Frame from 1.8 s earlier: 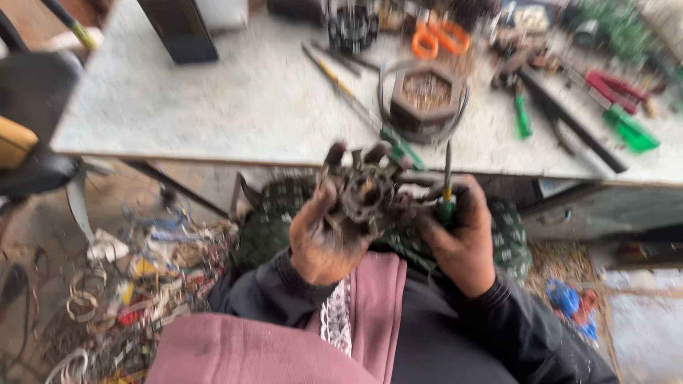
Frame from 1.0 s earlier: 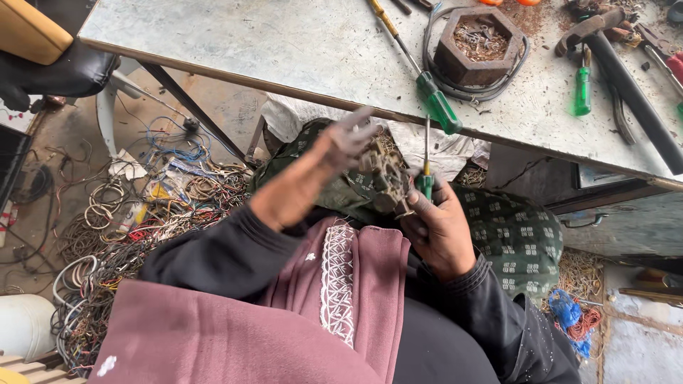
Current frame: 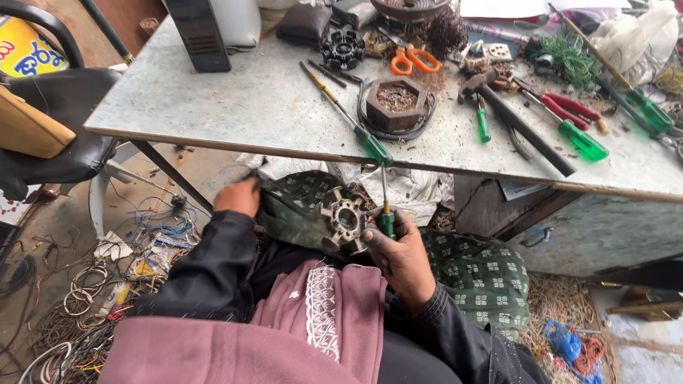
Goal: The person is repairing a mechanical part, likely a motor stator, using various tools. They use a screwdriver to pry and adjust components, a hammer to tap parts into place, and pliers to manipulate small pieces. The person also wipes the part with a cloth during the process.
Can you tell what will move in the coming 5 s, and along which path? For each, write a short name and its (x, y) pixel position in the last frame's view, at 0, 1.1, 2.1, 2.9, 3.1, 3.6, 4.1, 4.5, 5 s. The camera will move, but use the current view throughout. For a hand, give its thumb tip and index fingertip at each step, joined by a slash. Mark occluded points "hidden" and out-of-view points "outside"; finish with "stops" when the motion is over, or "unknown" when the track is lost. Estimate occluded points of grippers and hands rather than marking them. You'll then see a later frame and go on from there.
metal motor stator: (345, 220) (329, 237) (309, 224) (310, 240) (312, 229) (308, 236) (318, 243) hidden hidden
green-handled screwdriver with yellow collar: (386, 211) (373, 216) (370, 245) (361, 254) (353, 242) (338, 243) (377, 256) (369, 262) (351, 255)
green patterned cloth: (299, 208) (316, 221) (280, 207) (295, 222) (297, 216) (300, 219) (310, 222) (305, 227) (278, 221)
left hand: (254, 191)/(256, 181) (293, 219)/(334, 219) (281, 237)/(315, 199) (296, 273)/(319, 203) (296, 261)/(310, 201) (269, 213)/(323, 210) (294, 239)/(338, 223) (302, 270)/(351, 229) (271, 257)/(305, 218)
right hand: (368, 233)/(373, 216) (353, 245)/(356, 215) (387, 274)/(370, 236) (370, 275)/(350, 238) (363, 262)/(343, 228) (350, 266)/(333, 232) (392, 283)/(371, 244) (385, 284)/(362, 251) (355, 269)/(339, 237)

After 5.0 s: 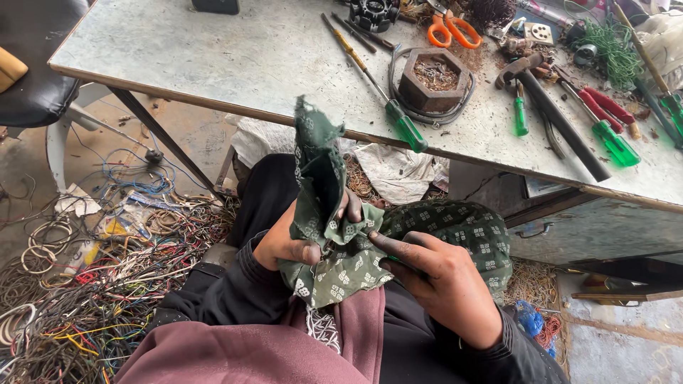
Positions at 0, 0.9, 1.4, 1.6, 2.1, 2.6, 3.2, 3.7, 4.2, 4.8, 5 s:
metal motor stator: hidden (314, 246) (313, 224) (327, 240) (336, 268) (342, 263) (359, 237) (317, 220) (328, 232) (319, 236) (314, 236)
green-handled screwdriver with yellow collar: (386, 254) (365, 244) (385, 258) (429, 248) (381, 254) (375, 253) (397, 226) (409, 242) (396, 260) (396, 267) (402, 260)
green patterned cloth: (331, 219) (315, 222) (328, 219) (345, 220) (346, 225) (346, 227) (345, 219) (312, 198) (326, 204) (338, 222) (329, 212)
left hand: (314, 257)/(342, 209) (290, 254)/(312, 202) (278, 189)/(350, 176) (280, 204)/(361, 196) (279, 223)/(358, 217) (285, 224)/(361, 217) (332, 276)/(362, 215) (302, 242)/(327, 192) (326, 268)/(347, 208) (347, 288)/(354, 207) (342, 273)/(340, 190)
right hand: (387, 269)/(376, 233) (375, 269)/(366, 234) (403, 295)/(392, 252) (428, 276)/(430, 236) (380, 290)/(388, 240) (379, 273)/(377, 241) (390, 244)/(396, 214) (401, 262)/(404, 222) (422, 298)/(404, 255) (399, 283)/(384, 241) (386, 275)/(373, 232)

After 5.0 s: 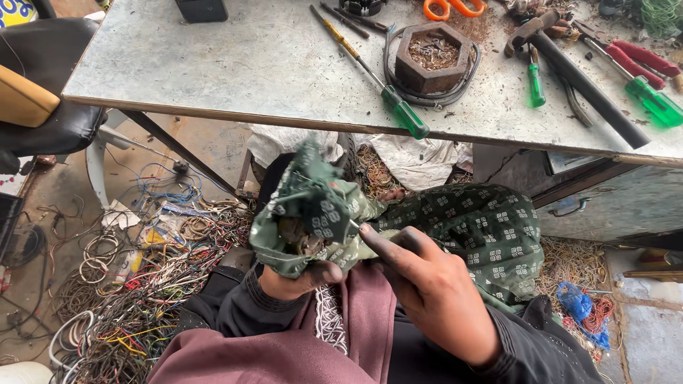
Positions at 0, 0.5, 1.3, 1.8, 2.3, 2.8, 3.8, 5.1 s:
metal motor stator: (304, 239) (331, 214) (366, 232) (356, 201) (362, 152) (363, 106) (358, 91) (354, 90)
green-handled screwdriver with yellow collar: (401, 256) (416, 237) (409, 275) (444, 244) (408, 195) (391, 133) (376, 119) (364, 113)
green patterned cloth: (318, 213) (331, 223) (359, 210) (346, 210) (349, 191) (362, 174) (353, 155) (350, 155)
left hand: (334, 275)/(329, 189) (280, 235)/(346, 180) (326, 228)/(368, 212) (342, 203)/(360, 177) (343, 147)/(341, 132) (364, 76)/(352, 68) (352, 42)/(338, 56) (339, 40)/(331, 61)
right hand: (387, 272)/(366, 229) (425, 270)/(421, 221) (401, 257)/(407, 242) (437, 263)/(437, 220) (413, 218)/(406, 179) (402, 142)/(388, 123) (383, 145)/(377, 107) (373, 138)/(369, 104)

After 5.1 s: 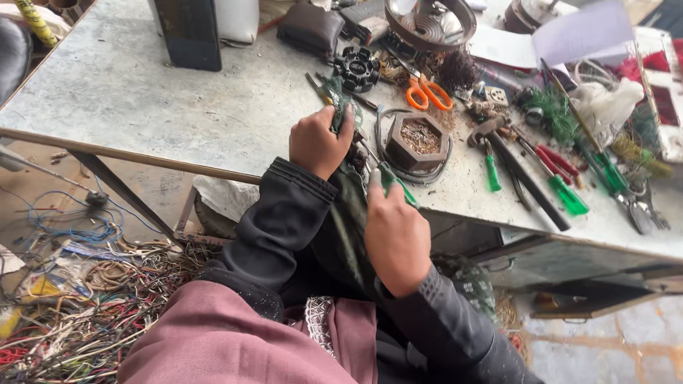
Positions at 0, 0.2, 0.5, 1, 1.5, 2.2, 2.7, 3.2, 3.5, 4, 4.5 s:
green-handled screwdriver with yellow collar: (374, 181) (369, 181) (370, 180) (372, 177) (373, 176) (374, 174) (373, 159) (373, 144) (375, 168) (375, 165) (376, 162)
green patterned cloth: (347, 213) (353, 221) (359, 225) (353, 212) (365, 224) (354, 216) (350, 218) (359, 225) (353, 221) (357, 222) (359, 218)
left hand: (349, 109)/(336, 124) (350, 110)/(339, 123) (352, 109)/(340, 121) (343, 102)/(330, 108) (350, 108)/(338, 121) (347, 106)/(335, 117) (350, 113)/(337, 122) (349, 115)/(336, 126) (347, 112)/(335, 122) (351, 118)/(337, 128) (347, 109)/(333, 120)
right hand: (381, 205)/(378, 173) (380, 183)/(379, 176) (389, 145)/(395, 145) (380, 193)/(379, 177) (381, 154)/(379, 147) (381, 199)/(377, 176) (365, 162)/(366, 166) (389, 141)/(386, 127) (386, 192)/(381, 177) (381, 142)/(382, 143) (388, 183)/(379, 161)

